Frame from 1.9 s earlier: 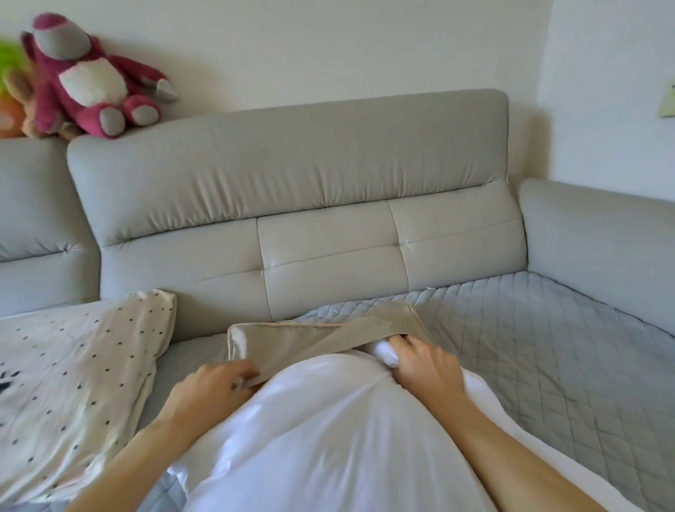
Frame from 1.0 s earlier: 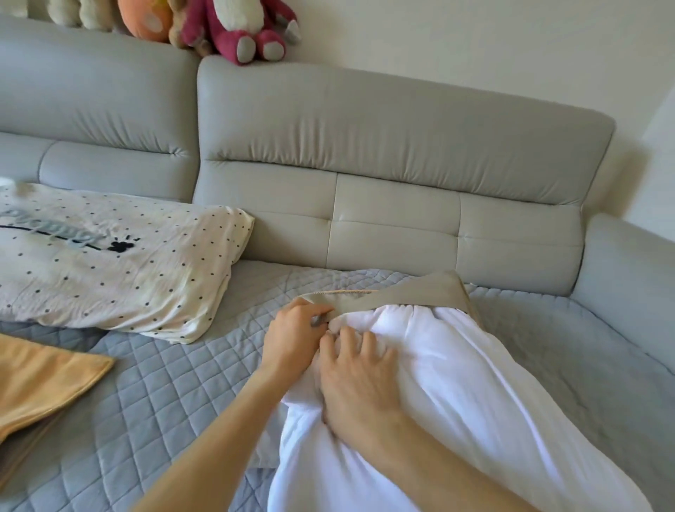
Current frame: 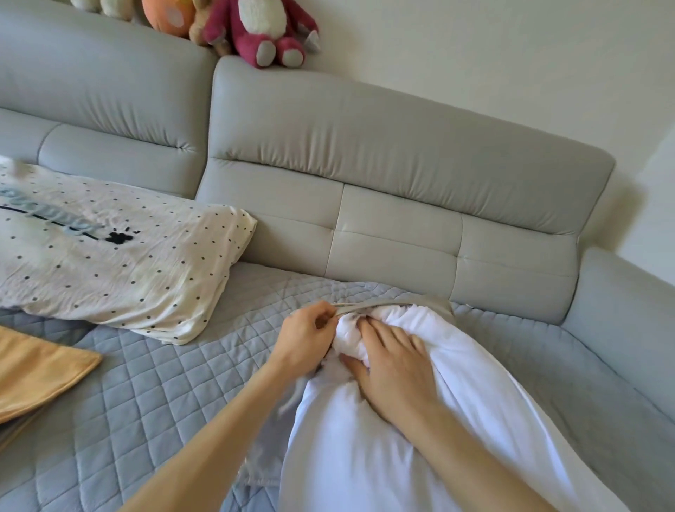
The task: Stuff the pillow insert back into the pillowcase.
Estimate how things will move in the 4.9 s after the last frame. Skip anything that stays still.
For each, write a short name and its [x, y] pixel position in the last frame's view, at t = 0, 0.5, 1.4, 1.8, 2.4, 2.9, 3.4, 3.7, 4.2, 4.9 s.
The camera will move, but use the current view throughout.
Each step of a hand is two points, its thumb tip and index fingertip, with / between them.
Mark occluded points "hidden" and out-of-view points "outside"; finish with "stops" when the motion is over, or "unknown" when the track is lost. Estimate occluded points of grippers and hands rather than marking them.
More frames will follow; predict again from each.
white pillow insert: [432, 428] [441, 419] [445, 442] [453, 459] [452, 470] [416, 446] [440, 446] [456, 471] [418, 454] [448, 480]
beige and orange pillowcase: [374, 303] [371, 311] [359, 310] [375, 312] [390, 318] [434, 328] [499, 338] [448, 321] [416, 332] [432, 347]
left hand: [337, 317]/[337, 324] [367, 338]/[352, 347] [342, 330]/[334, 338] [325, 330]/[327, 328] [303, 353]/[314, 339] [377, 334]/[390, 312] [484, 318]/[497, 313] [504, 384]/[512, 386] [312, 371]/[343, 334] [516, 319]/[464, 274]
right hand: [347, 357]/[360, 330] [365, 339]/[371, 331] [326, 357]/[318, 331] [325, 386]/[317, 354] [325, 404]/[304, 390] [455, 382]/[455, 394] [461, 381]/[467, 357] [447, 366]/[446, 367] [456, 365]/[446, 375] [475, 413]/[467, 373]

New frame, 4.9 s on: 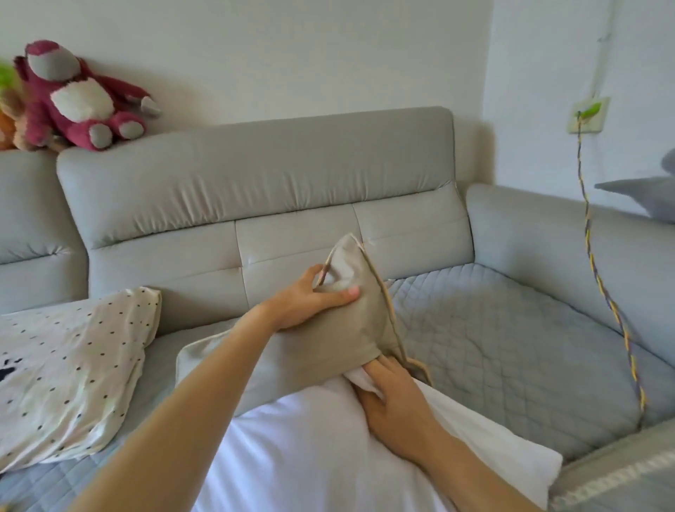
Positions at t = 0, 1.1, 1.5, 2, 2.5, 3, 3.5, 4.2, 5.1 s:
white pillow insert: [348, 454] [322, 408] [300, 403] [309, 423] [350, 429] [394, 391] [367, 408] [364, 413] [373, 431]
beige and orange pillowcase: [311, 343] [349, 320] [257, 294] [276, 319] [293, 301] [275, 297] [235, 346] [230, 353] [252, 342]
left hand: [358, 290]/[325, 266] [314, 297]/[326, 295] [290, 314]/[300, 317] [208, 393]/[204, 381] [281, 325]/[256, 340] [331, 340]/[302, 330] [237, 390]/[213, 380] [180, 344]/[209, 382] [281, 411]/[236, 389]
right hand: [360, 384]/[340, 353] [315, 362]/[315, 348] [278, 333]/[283, 331] [333, 330]/[341, 337] [332, 320]/[350, 296] [319, 357]/[318, 318] [271, 411]/[278, 380] [271, 381]/[284, 315] [344, 375]/[375, 321]

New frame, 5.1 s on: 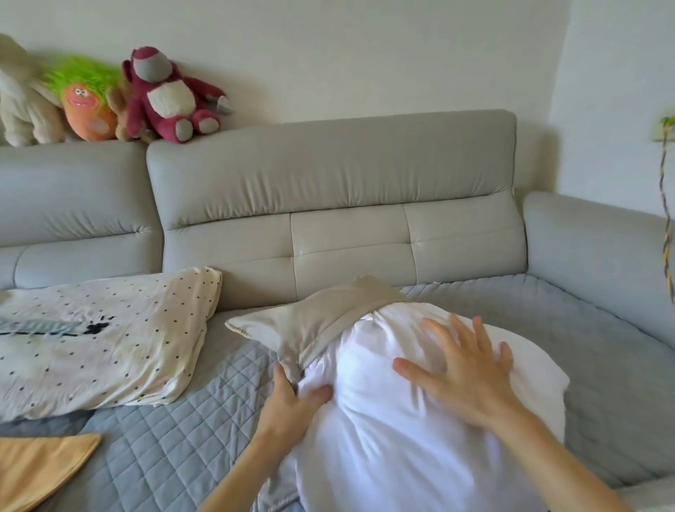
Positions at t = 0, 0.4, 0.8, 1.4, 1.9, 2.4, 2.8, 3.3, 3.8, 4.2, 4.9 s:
white pillow insert: [422, 417] [413, 412] [404, 491] [413, 423] [421, 390] [430, 397] [417, 386] [394, 373] [395, 370] [378, 405] [395, 416]
beige and orange pillowcase: [311, 322] [343, 276] [348, 327] [344, 321] [335, 305] [340, 314] [311, 309] [298, 309] [314, 312] [295, 337] [336, 323]
left hand: [335, 386]/[292, 364] [311, 337]/[300, 308] [314, 404]/[271, 366] [298, 377]/[288, 362] [307, 328]/[300, 332] [335, 349]/[327, 352] [255, 318]/[254, 304] [264, 325]/[259, 323] [269, 353]/[271, 341] [251, 371]/[251, 374] [302, 321]/[296, 323]
right hand: [400, 360]/[428, 315] [486, 352]/[522, 355] [448, 476]/[492, 418] [301, 394]/[333, 356] [348, 371]/[350, 348] [315, 356]/[319, 347] [293, 385]/[282, 347] [278, 358]/[268, 348] [274, 356]/[272, 345] [356, 318]/[375, 292] [384, 359]/[409, 323]

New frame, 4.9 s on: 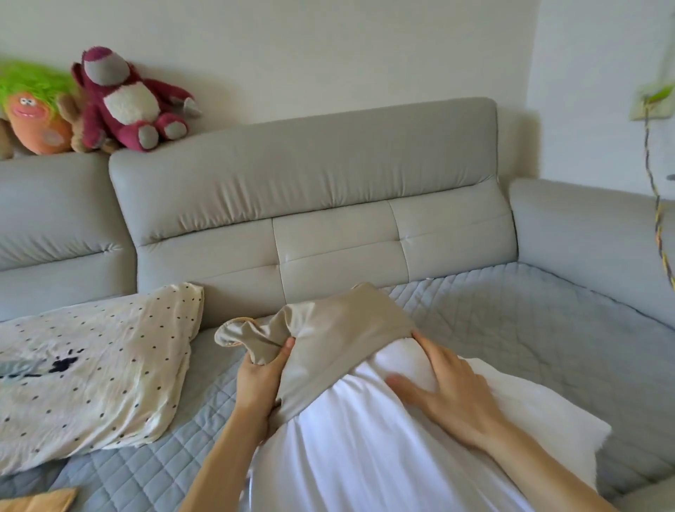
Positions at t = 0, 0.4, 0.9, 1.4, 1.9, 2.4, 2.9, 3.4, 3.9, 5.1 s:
white pillow insert: [406, 438] [412, 440] [435, 441] [396, 411] [394, 428] [373, 446] [419, 457] [462, 407] [481, 385] [453, 363]
beige and orange pillowcase: [332, 338] [317, 338] [323, 335] [383, 311] [363, 318] [322, 338] [331, 314] [332, 356] [344, 353] [330, 345]
left hand: [294, 339]/[288, 342] [277, 353]/[232, 342] [403, 332]/[407, 321] [388, 315]/[394, 316] [395, 342]/[399, 339] [280, 404]/[262, 402] [305, 342]/[282, 339] [337, 332]/[325, 324] [366, 300]/[354, 293] [351, 347]/[337, 333]
right hand: [389, 376]/[410, 331] [429, 356]/[467, 385] [433, 366]/[448, 384] [399, 373]/[399, 351] [391, 360]/[389, 361] [401, 332]/[410, 348] [336, 431]/[356, 342] [426, 373]/[398, 327] [422, 361]/[404, 317] [348, 363]/[352, 356]

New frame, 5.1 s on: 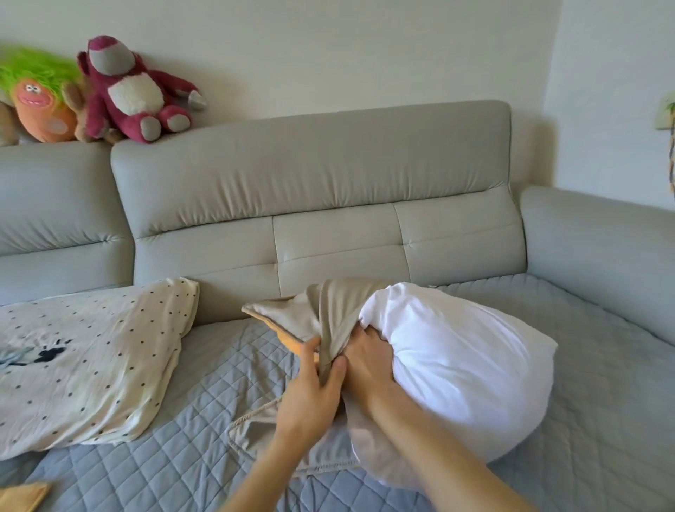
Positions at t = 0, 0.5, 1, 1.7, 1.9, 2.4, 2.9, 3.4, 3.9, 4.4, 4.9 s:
white pillow insert: [448, 380] [444, 393] [443, 372] [438, 401] [437, 394] [428, 368] [429, 376] [424, 418] [303, 371] [342, 435] [316, 403]
beige and orange pillowcase: [316, 354] [305, 365] [297, 354] [300, 369] [310, 359] [312, 338] [324, 317] [304, 350] [341, 455] [239, 357] [239, 357]
left hand: [339, 357]/[326, 340] [320, 363]/[314, 344] [318, 371]/[314, 352] [272, 335]/[290, 385] [293, 302]/[286, 342] [293, 299]/[295, 316] [295, 314]/[313, 341] [291, 385]/[303, 377] [183, 489]/[183, 469] [351, 391]/[343, 359] [302, 471]/[320, 370]
right hand: [337, 373]/[341, 365] [354, 389]/[334, 359] [330, 382]/[339, 364] [345, 314]/[339, 318] [363, 317]/[358, 317] [361, 297]/[364, 307] [391, 323]/[377, 311] outside/[422, 451] [258, 429]/[230, 380] outside/[314, 464] [435, 389]/[449, 399]

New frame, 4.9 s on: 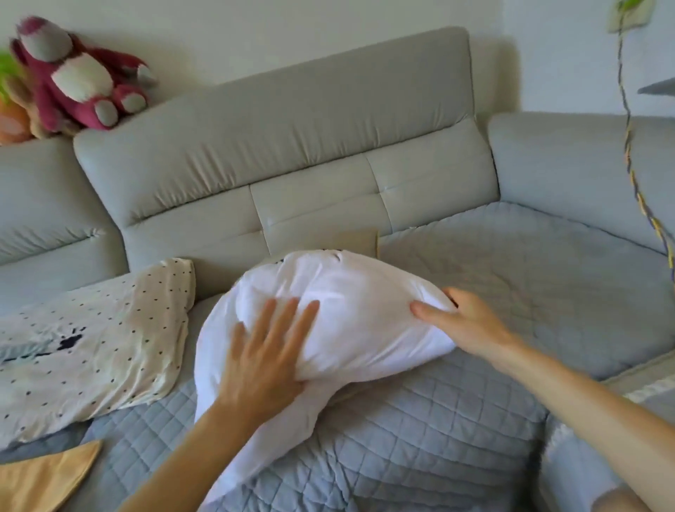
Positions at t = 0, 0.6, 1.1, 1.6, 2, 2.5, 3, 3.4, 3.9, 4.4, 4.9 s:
white pillow insert: [311, 333] [250, 304] [244, 280] [253, 303] [243, 309] [258, 306] [281, 323] [279, 329] [279, 320] [299, 342] [303, 335]
beige and orange pillowcase: [348, 243] [344, 346] [326, 336] [360, 332] [353, 355] [366, 365] [382, 374] [380, 362] [376, 362] [396, 369] [414, 367]
left hand: [309, 388]/[310, 305] [293, 279]/[290, 223] [282, 229]/[300, 188] [322, 278]/[349, 249] [296, 266]/[325, 241] [357, 290]/[355, 211] [338, 327]/[380, 301] [325, 340]/[350, 334] [351, 342]/[380, 317] [362, 334]/[400, 299] [374, 342]/[393, 304]
right hand: [409, 303]/[424, 311] [376, 306]/[381, 296] [353, 303]/[405, 282] [415, 313]/[430, 334] [438, 340]/[438, 317] [367, 329]/[369, 319] [382, 356]/[377, 335] [384, 342]/[384, 336] [391, 327]/[390, 326] [395, 337]/[403, 341] [403, 330]/[415, 333]

